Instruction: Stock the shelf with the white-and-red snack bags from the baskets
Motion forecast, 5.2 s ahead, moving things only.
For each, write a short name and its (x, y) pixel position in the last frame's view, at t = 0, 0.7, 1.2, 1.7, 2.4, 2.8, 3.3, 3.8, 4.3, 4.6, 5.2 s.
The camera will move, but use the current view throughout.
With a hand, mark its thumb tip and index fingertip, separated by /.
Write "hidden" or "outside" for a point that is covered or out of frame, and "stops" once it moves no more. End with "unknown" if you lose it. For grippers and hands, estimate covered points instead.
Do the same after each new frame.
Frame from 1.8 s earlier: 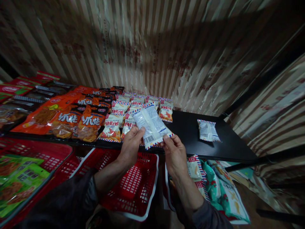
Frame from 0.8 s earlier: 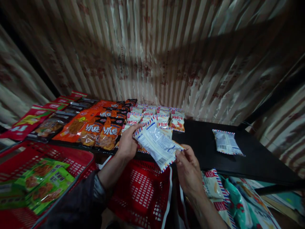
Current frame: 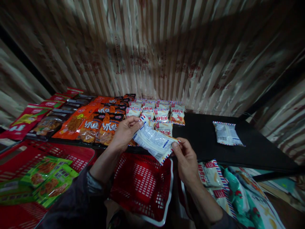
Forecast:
white-and-red snack bag: (154, 141) (152, 138) (155, 137) (157, 137) (156, 139) (160, 139) (159, 139) (154, 140) (155, 144) (159, 152) (167, 154)
left hand: (147, 124)/(142, 123) (143, 120)/(138, 122) (144, 120)/(139, 120) (145, 121)/(141, 120) (144, 123)/(140, 122) (147, 123)/(142, 124) (140, 121)/(141, 119) (147, 123)/(143, 125) (147, 125)/(146, 125) (158, 132)/(154, 134) (166, 138)/(165, 138)
right hand: (174, 143)/(173, 143) (173, 145)/(174, 150) (175, 144)/(177, 143) (179, 141)/(182, 141) (180, 140)/(183, 135) (183, 141)/(184, 139) (164, 163)/(153, 163) (149, 167)/(144, 166) (165, 152)/(164, 147) (176, 139)/(174, 135) (181, 137)/(179, 138)

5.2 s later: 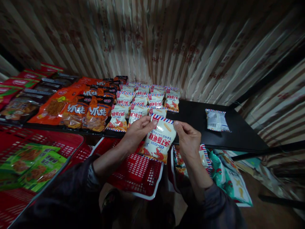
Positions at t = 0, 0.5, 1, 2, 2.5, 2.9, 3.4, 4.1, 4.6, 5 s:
white-and-red snack bag: (159, 139) (163, 137) (164, 131) (148, 125) (145, 125) (150, 122) (158, 114) (152, 114) (151, 116) (155, 113)
left hand: (159, 123)/(158, 123) (166, 133)/(165, 132) (164, 132)/(163, 129) (140, 107)/(137, 107) (139, 106)/(133, 110) (142, 109)/(138, 111) (144, 109)/(142, 112) (139, 107)/(138, 109) (137, 106)/(137, 108) (144, 105)/(143, 107)
right hand: (174, 123)/(172, 124) (179, 121)/(176, 121) (184, 117)/(178, 117) (163, 132)/(162, 129) (163, 129)/(163, 130) (170, 125)/(169, 126) (174, 122)/(174, 123) (160, 128)/(162, 126) (154, 133)/(157, 133) (155, 132)/(158, 131)

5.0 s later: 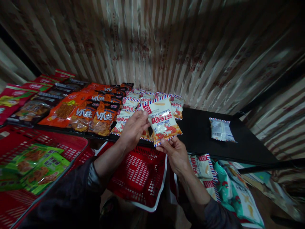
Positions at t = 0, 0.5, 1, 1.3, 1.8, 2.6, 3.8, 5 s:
white-and-red snack bag: (161, 120) (173, 128) (202, 121) (193, 116) (181, 111) (178, 110) (177, 110) (178, 113)
white-and-red snack bag: (200, 167) (200, 167) (200, 167) (200, 167) (200, 167) (200, 167) (200, 167) (209, 169)
left hand: (151, 113)/(149, 114) (173, 131)/(168, 124) unknown
right hand: (161, 139)/(163, 138) (180, 132)/(176, 129) (200, 126)/(199, 125) (193, 117)/(192, 117) (182, 112)/(182, 112) unknown

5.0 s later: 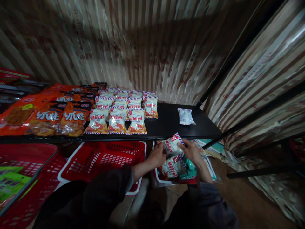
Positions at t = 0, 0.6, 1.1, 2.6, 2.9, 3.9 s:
white-and-red snack bag: (172, 145) (171, 129) (158, 132) (128, 114) (128, 117) (127, 117)
left hand: (165, 155)/(164, 142) (160, 138)/(160, 127) (159, 130)/(156, 129) (115, 98)/(117, 103) (112, 102)/(113, 109) (113, 105)/(114, 104)
right hand: (178, 142)/(176, 143) (179, 122)/(175, 124) (162, 117)/(160, 115) (137, 124)/(140, 125) (136, 126)/(138, 127) (138, 123)/(140, 124)

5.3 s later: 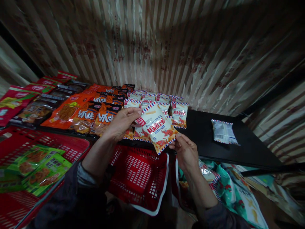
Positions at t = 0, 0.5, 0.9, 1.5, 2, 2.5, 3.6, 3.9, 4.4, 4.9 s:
white-and-red snack bag: (158, 127) (163, 122) (164, 121) (162, 121) (163, 121) (167, 119) (161, 119) (159, 119) (159, 126) (158, 127)
left hand: (145, 113)/(143, 113) (160, 122)/(155, 119) (165, 125)/(159, 119) (164, 125)/(159, 117) (164, 125)/(160, 116) (166, 125)/(159, 119) (154, 112)/(159, 113) (149, 110)/(157, 108) (149, 115)/(158, 112) (147, 110)/(152, 111)
right hand: (175, 133)/(174, 134) (179, 132)/(178, 133) (180, 131)/(178, 132) (176, 132)/(174, 131) (175, 132)/(175, 131) (178, 131)/(177, 130) (175, 142)/(170, 131) (167, 145)/(160, 133) (177, 132)/(174, 126) (172, 134)/(169, 130)

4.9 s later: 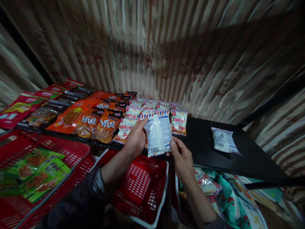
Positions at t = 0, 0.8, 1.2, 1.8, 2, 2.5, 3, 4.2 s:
white-and-red snack bag: (158, 134) (156, 133) (154, 135) (154, 135) (155, 134) (159, 128) (160, 127) (162, 130)
left hand: (148, 117)/(153, 118) (147, 119)/(146, 120) (148, 121)/(147, 123) (146, 118)/(144, 122) (148, 119)/(146, 122) (151, 120)/(147, 117) (166, 132)/(160, 127) (167, 134)/(163, 127)
right hand: (171, 141)/(169, 137) (169, 143)/(170, 140) (170, 143)/(170, 138) (172, 142)/(169, 139) (173, 142)/(171, 139) (177, 139)/(176, 137) stops

